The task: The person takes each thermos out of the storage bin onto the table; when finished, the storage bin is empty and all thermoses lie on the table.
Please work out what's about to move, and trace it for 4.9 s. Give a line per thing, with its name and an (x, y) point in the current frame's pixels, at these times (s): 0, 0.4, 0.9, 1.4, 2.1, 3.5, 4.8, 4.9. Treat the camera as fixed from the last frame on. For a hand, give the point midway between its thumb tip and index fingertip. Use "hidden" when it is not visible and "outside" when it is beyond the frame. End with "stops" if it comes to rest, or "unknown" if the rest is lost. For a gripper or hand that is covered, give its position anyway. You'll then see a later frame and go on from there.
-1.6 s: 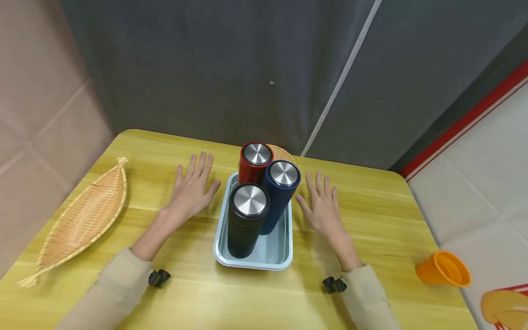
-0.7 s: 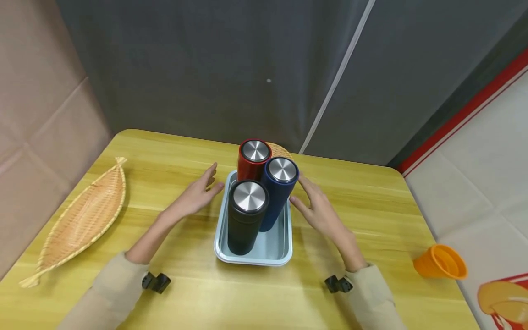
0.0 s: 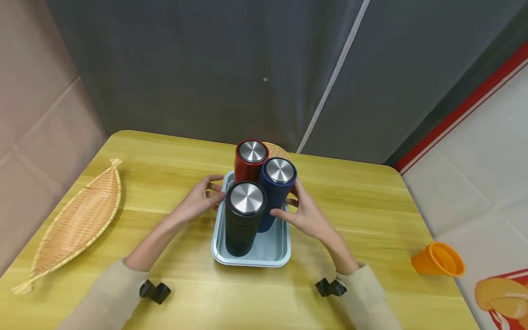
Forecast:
blue thermos: (275, 192) (276, 191) (276, 191) (276, 183) (286, 173) (319, 163) (308, 168) (307, 168)
right hand: (276, 191) (274, 190) (274, 189) (276, 181) (287, 168) (324, 158) (311, 163) (311, 163)

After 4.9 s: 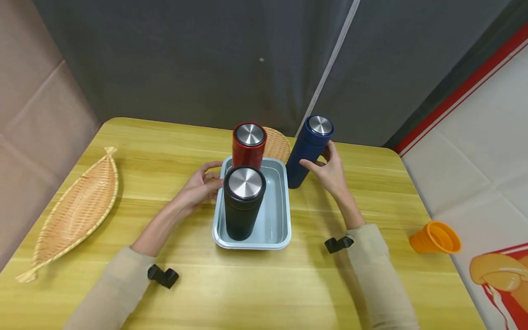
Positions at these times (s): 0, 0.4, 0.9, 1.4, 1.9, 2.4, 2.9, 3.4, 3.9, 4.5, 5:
black thermos: (243, 205) (243, 205) (243, 205) (243, 205) (243, 205) (243, 205) (242, 206) (243, 206) (255, 199) (263, 194) (276, 180)
right hand: (310, 149) (312, 150) (319, 156) (320, 166) (307, 180) (269, 197) (245, 208) (247, 209) (258, 201) (266, 196) (279, 183)

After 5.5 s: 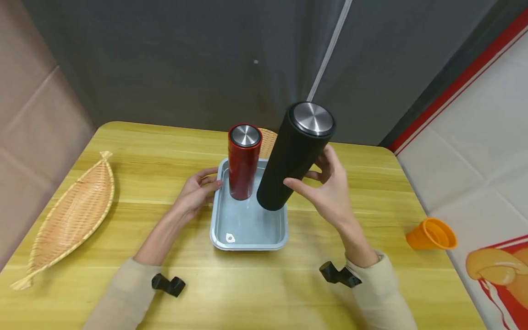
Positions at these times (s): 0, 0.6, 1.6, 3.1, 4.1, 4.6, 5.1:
black thermos: (291, 158) (314, 155) (334, 160) (328, 155) stops
right hand: (297, 161) (319, 158) (339, 162) (333, 156) (336, 158) (340, 166) (333, 180)

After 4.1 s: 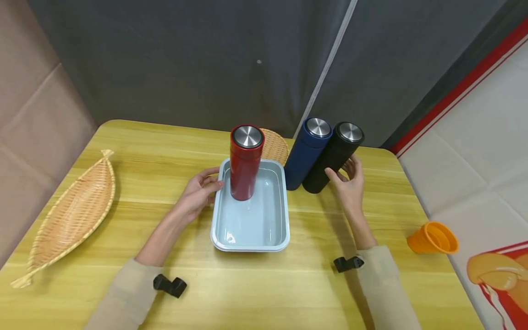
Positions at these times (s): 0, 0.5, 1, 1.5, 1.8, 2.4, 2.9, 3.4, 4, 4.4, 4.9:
red thermos: (245, 163) (245, 163) (245, 163) (245, 163) (245, 163) (246, 163) (246, 162) (248, 165) (258, 170) (268, 170) (290, 162)
right hand: (339, 160) (342, 168) (335, 182) (304, 176) (288, 168) (249, 151) (247, 151) (251, 153) (261, 157) (274, 157) (302, 148)

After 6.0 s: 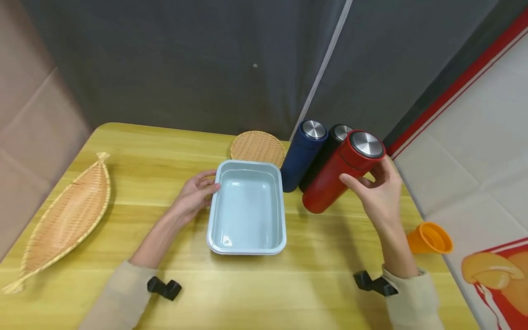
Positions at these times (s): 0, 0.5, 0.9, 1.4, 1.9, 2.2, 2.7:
red thermos: (340, 172) (358, 178) (358, 170) (356, 164) stops
left hand: (218, 180) (218, 179) (218, 179) (217, 179) (217, 180) (217, 180) (205, 178)
right hand: (354, 161) (371, 166) (371, 159) (369, 152) (368, 152) (368, 152) (366, 169)

